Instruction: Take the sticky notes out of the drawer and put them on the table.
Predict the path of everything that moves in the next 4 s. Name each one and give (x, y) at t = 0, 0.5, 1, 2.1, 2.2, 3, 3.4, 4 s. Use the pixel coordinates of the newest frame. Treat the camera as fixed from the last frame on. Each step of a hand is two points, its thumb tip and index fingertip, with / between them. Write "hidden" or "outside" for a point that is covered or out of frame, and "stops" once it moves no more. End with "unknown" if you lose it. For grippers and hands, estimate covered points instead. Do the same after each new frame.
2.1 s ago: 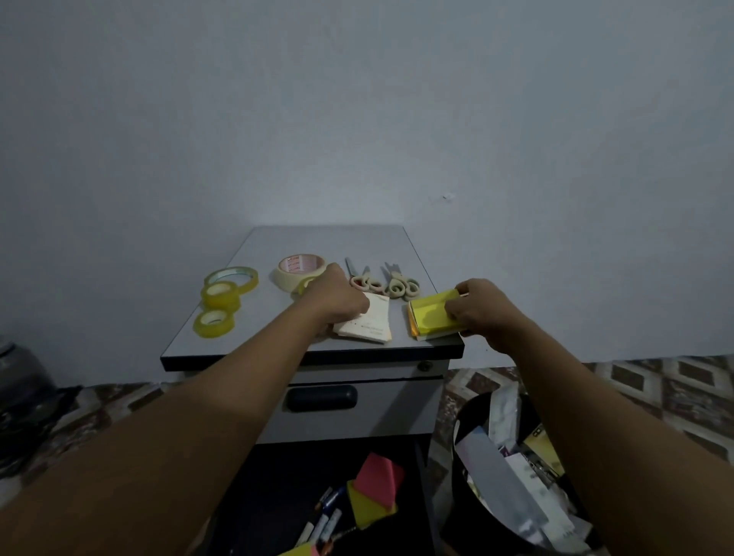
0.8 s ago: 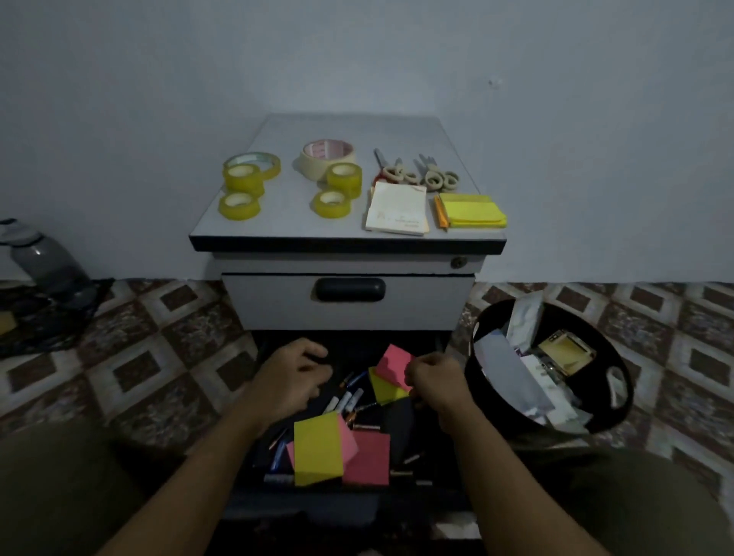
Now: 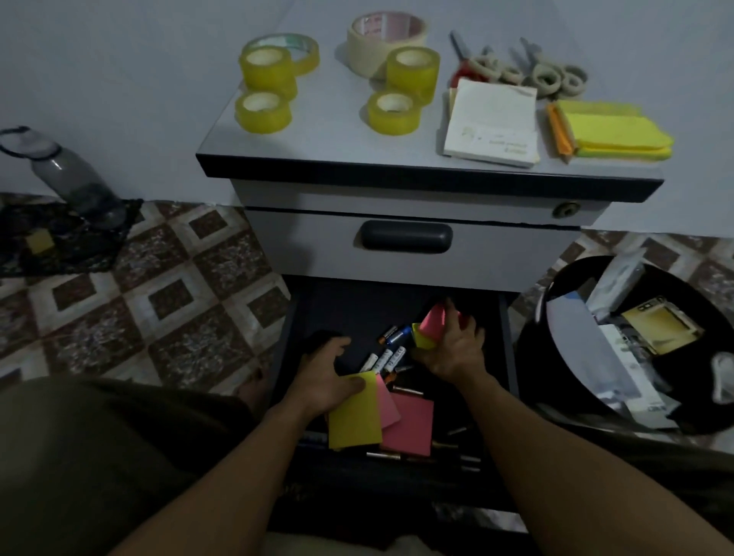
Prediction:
yellow-topped pink sticky note stack: (357, 410) (356, 413) (359, 420) (351, 428) (354, 437) (345, 419) (332, 436) (330, 440)
pink-topped sticky note stack: (434, 324) (431, 350) (423, 361) (424, 398) (423, 405) (425, 412) (417, 421) (403, 425)
left hand: (363, 381)/(348, 336) (360, 388)/(350, 345) (352, 397)/(348, 364) (345, 392)/(344, 373) (348, 401)/(346, 378) (337, 374)/(347, 359) (317, 394)/(342, 359) (318, 396)/(339, 366)
right hand: (410, 348)/(450, 299) (413, 373)/(438, 321) (428, 368)/(451, 340) (456, 393)/(451, 378) (453, 397)/(448, 382) (449, 389)/(441, 367) (443, 417)/(433, 378) (425, 426)/(423, 386)

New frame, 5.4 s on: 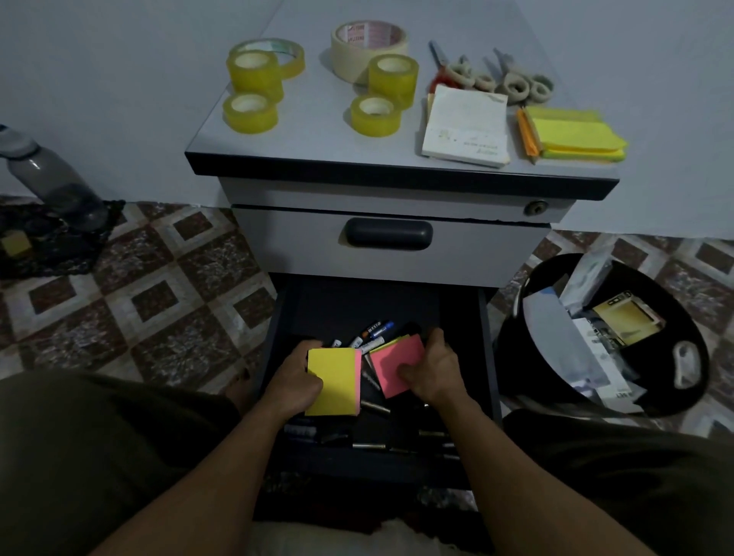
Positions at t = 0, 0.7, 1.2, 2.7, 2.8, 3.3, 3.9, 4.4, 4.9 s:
yellow-topped pink sticky note stack: (334, 382) (330, 378) (331, 376) (346, 354) (349, 352) (352, 353) (409, 215) (466, 119) (473, 123)
pink-topped sticky note stack: (397, 366) (394, 376) (403, 372) (419, 360) (424, 357) (428, 371) (591, 226) (587, 107) (572, 116)
left hand: (312, 381)/(323, 345) (309, 381)/(314, 340) (309, 379)/(315, 339) (336, 359)/(333, 321) (338, 357)/(335, 319) (341, 361)/(338, 319) (386, 208)/(387, 150) (460, 97)/(465, 59) (483, 113)/(470, 64)
right hand: (401, 366)/(421, 338) (396, 378)/(413, 345) (405, 378)/(406, 360) (432, 362)/(420, 337) (437, 361)/(421, 338) (438, 357)/(434, 344) (623, 203)/(609, 161) (618, 67)/(607, 52) (594, 85)/(600, 48)

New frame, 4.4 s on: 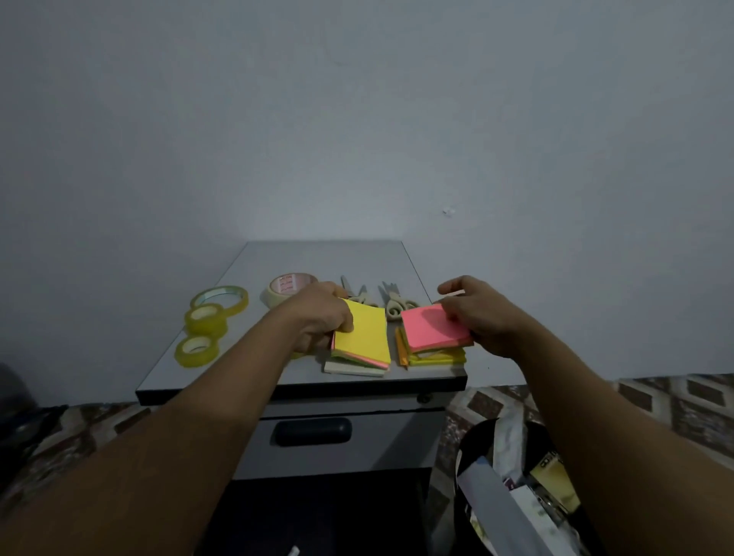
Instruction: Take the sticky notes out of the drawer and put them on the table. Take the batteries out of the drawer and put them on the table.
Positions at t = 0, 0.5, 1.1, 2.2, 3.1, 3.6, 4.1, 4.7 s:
left hand: (348, 329)/(352, 302) (363, 340)/(354, 306) (371, 375)/(348, 309) (345, 368)/(330, 324) outside/(271, 552) outside/(289, 540) outside outside
right hand: (444, 304)/(438, 293) (433, 315)/(435, 290) (427, 369)/(430, 310) (440, 350)/(449, 297) outside outside outside outside

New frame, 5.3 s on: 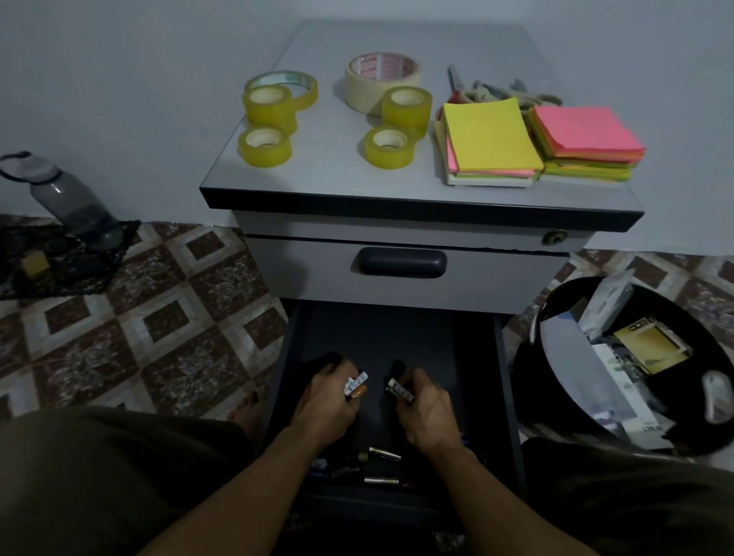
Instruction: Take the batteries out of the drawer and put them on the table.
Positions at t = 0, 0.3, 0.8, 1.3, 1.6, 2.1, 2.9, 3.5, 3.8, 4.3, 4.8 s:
bunch of white and orange batteries: (356, 385) (360, 382) (355, 386) (381, 405) (369, 398) (364, 391) (313, 259) (313, 92) (321, 117) (321, 119) (311, 129)
bunch of white and grey batteries: (400, 391) (402, 391) (415, 392) (426, 398) (424, 397) (421, 392) (437, 273) (360, 65) (355, 84) (353, 108) (349, 121)
left hand: (359, 394)/(356, 384) (354, 395)/(354, 382) (342, 387)/(351, 357) (383, 410)/(375, 407) (366, 403)/(364, 399) (362, 396)/(357, 403) (311, 275)/(308, 280) (313, 90)/(306, 94) (320, 105)/(313, 107) (324, 104)/(314, 108) (298, 97)/(278, 108)
right hand: (400, 396)/(401, 392) (404, 395)/(404, 392) (417, 399)/(416, 393) (427, 404)/(426, 398) (425, 402)/(424, 396) (421, 396)/(422, 393) (436, 284)/(446, 286) (356, 46)/(371, 56) (354, 63)/(365, 64) (348, 81)/(360, 78) (362, 96)/(361, 96)

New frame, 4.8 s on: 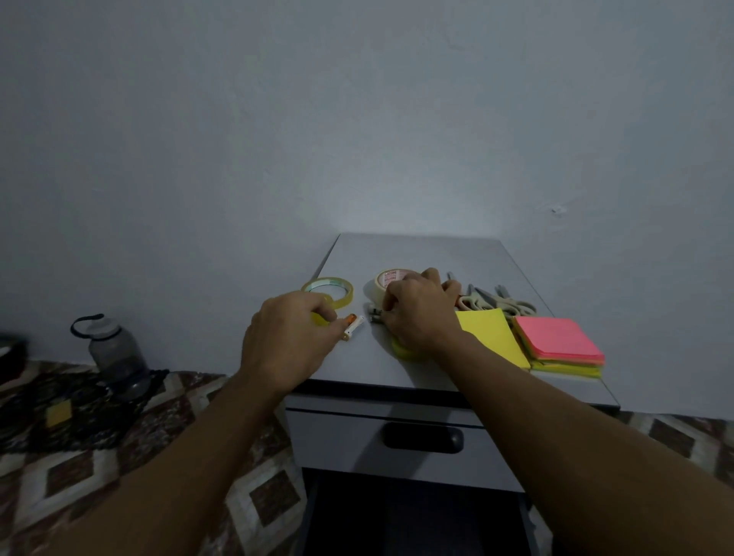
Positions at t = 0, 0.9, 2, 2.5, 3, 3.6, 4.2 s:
left hand: (348, 316)/(333, 322) outside outside outside outside outside outside
right hand: (389, 304)/(387, 303) (474, 516)/(470, 517) outside outside outside outside outside

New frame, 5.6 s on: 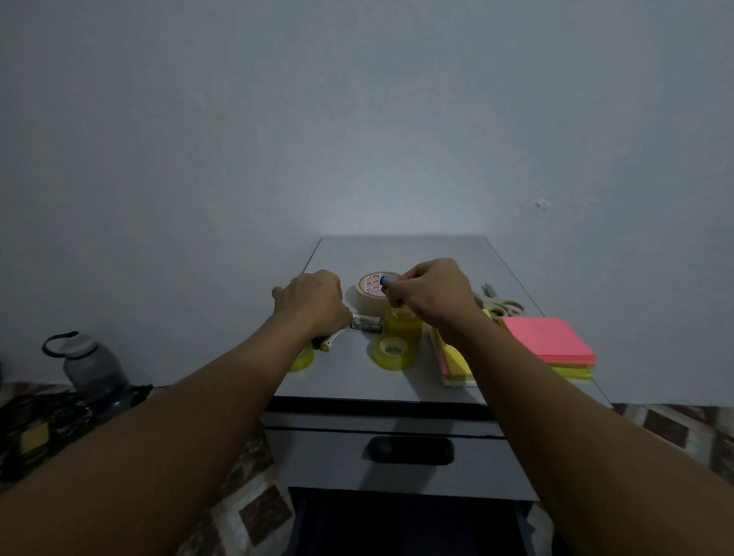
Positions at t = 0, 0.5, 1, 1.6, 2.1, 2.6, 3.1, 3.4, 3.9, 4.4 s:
bunch of white and black batteries: (350, 311) (332, 319) stops
bunch of blue and dark batteries: (388, 282) (376, 282) (347, 307) (348, 320) (357, 327) stops
left hand: (344, 313)/(337, 301) (322, 284)/(320, 285) (286, 296)/(284, 293) (290, 303)/(287, 299) (274, 327)/(273, 322) outside outside outside outside outside
right hand: (388, 291)/(395, 293) (377, 290)/(385, 292) (345, 306)/(360, 314) (349, 305)/(363, 309) (389, 328)/(389, 312) outside outside outside outside outside

